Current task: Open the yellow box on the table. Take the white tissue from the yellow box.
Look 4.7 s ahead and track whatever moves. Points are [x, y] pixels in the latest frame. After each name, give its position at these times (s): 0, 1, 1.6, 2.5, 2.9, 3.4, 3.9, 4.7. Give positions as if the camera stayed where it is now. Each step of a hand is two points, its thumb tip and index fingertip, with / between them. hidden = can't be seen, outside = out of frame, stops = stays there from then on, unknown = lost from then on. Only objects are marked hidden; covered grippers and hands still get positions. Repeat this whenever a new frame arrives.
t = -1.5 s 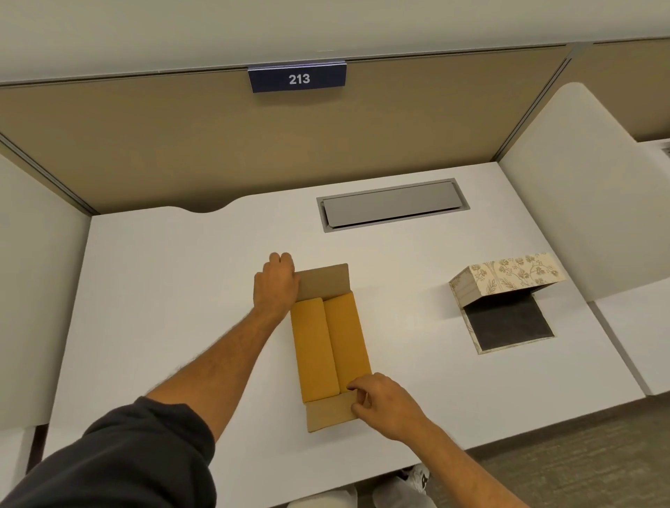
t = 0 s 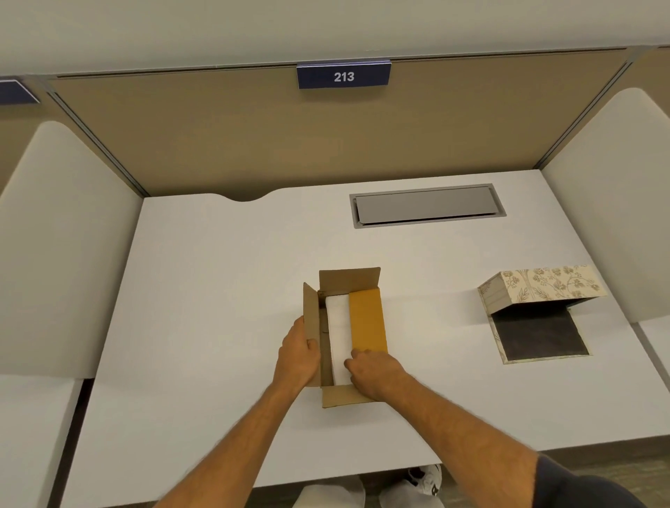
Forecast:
yellow cardboard box: [347, 337] [360, 335] [357, 331] stops
stack of white tissues: [339, 337] [339, 337] [339, 337] [351, 331] [352, 331] [352, 329] [373, 324] [548, 309]
left hand: [310, 336]/[311, 319] [315, 344]/[304, 305] [357, 328]/[342, 308] [355, 340]/[344, 338] [356, 336]/[340, 337] [351, 327]/[331, 332] [358, 318]/[344, 321] [513, 326]/[487, 310]
right hand: [359, 371]/[357, 366] [417, 355]/[413, 343] [367, 338]/[365, 324] [351, 342]/[361, 337] [352, 341]/[361, 335] [349, 334]/[356, 328] [367, 318]/[375, 311] [499, 296]/[491, 278]

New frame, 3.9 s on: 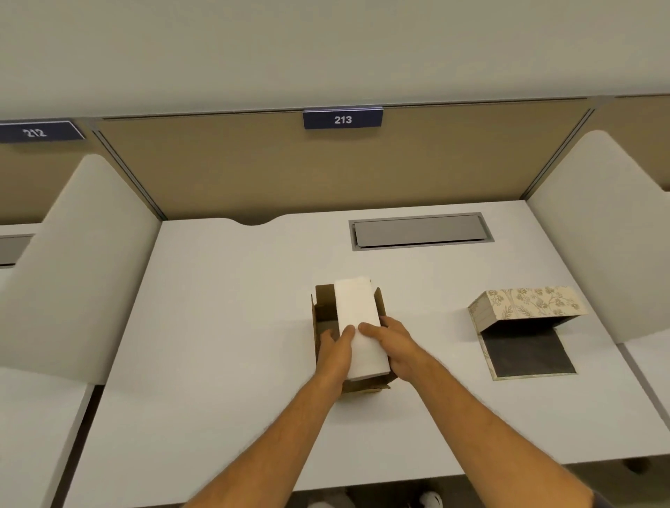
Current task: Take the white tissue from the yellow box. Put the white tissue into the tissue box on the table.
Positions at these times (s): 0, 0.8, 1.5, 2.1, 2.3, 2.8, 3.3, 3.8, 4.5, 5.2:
stack of white tissues: [361, 328] [494, 306] [554, 305] [547, 308] [549, 304] [558, 298] [581, 327] [565, 347] [544, 345] [545, 345]
left hand: [350, 326]/[338, 330] [483, 328]/[462, 316] [519, 325]/[499, 313] [523, 330]/[508, 316] [517, 322]/[502, 303] [501, 291]/[481, 286] [516, 315]/[516, 315] [511, 345]/[523, 347] [499, 343]/[495, 336] [523, 370]/[498, 327]
right hand: [358, 326]/[367, 321] [471, 303]/[469, 290] [538, 298]/[490, 334] [562, 258]/[514, 275] [564, 256]/[535, 269] [589, 286]/[578, 285] [606, 319]/[598, 318] [584, 342]/[579, 342] [571, 340]/[566, 339] [568, 368]/[557, 323]

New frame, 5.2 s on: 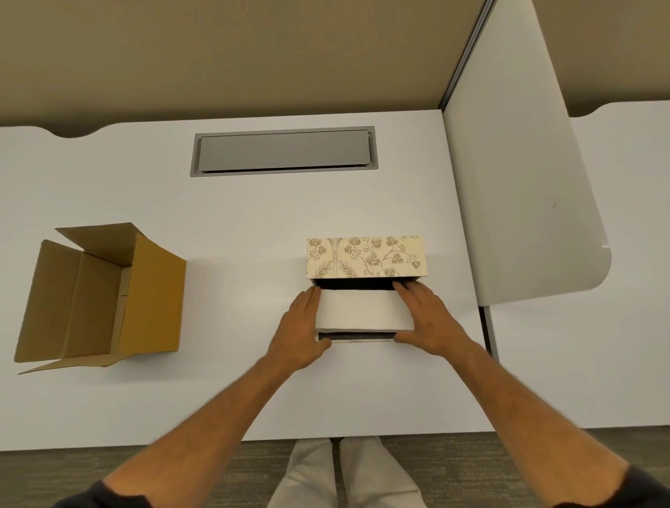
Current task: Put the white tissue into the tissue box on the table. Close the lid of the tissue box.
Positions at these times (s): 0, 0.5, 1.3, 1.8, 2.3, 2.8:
floral tissue box: [365, 280] [365, 280] [365, 280] [366, 285] [369, 298] [369, 310]
left hand: [332, 338]/[317, 286] [329, 337]/[321, 290] [297, 266]/[294, 259] [302, 292]/[307, 286] [310, 331]/[313, 331] [311, 346]/[314, 349]
right hand: [393, 337]/[399, 282] [403, 330]/[391, 284] [442, 253]/[446, 245] [435, 286]/[431, 275] [429, 320]/[428, 318] [426, 340]/[423, 341]

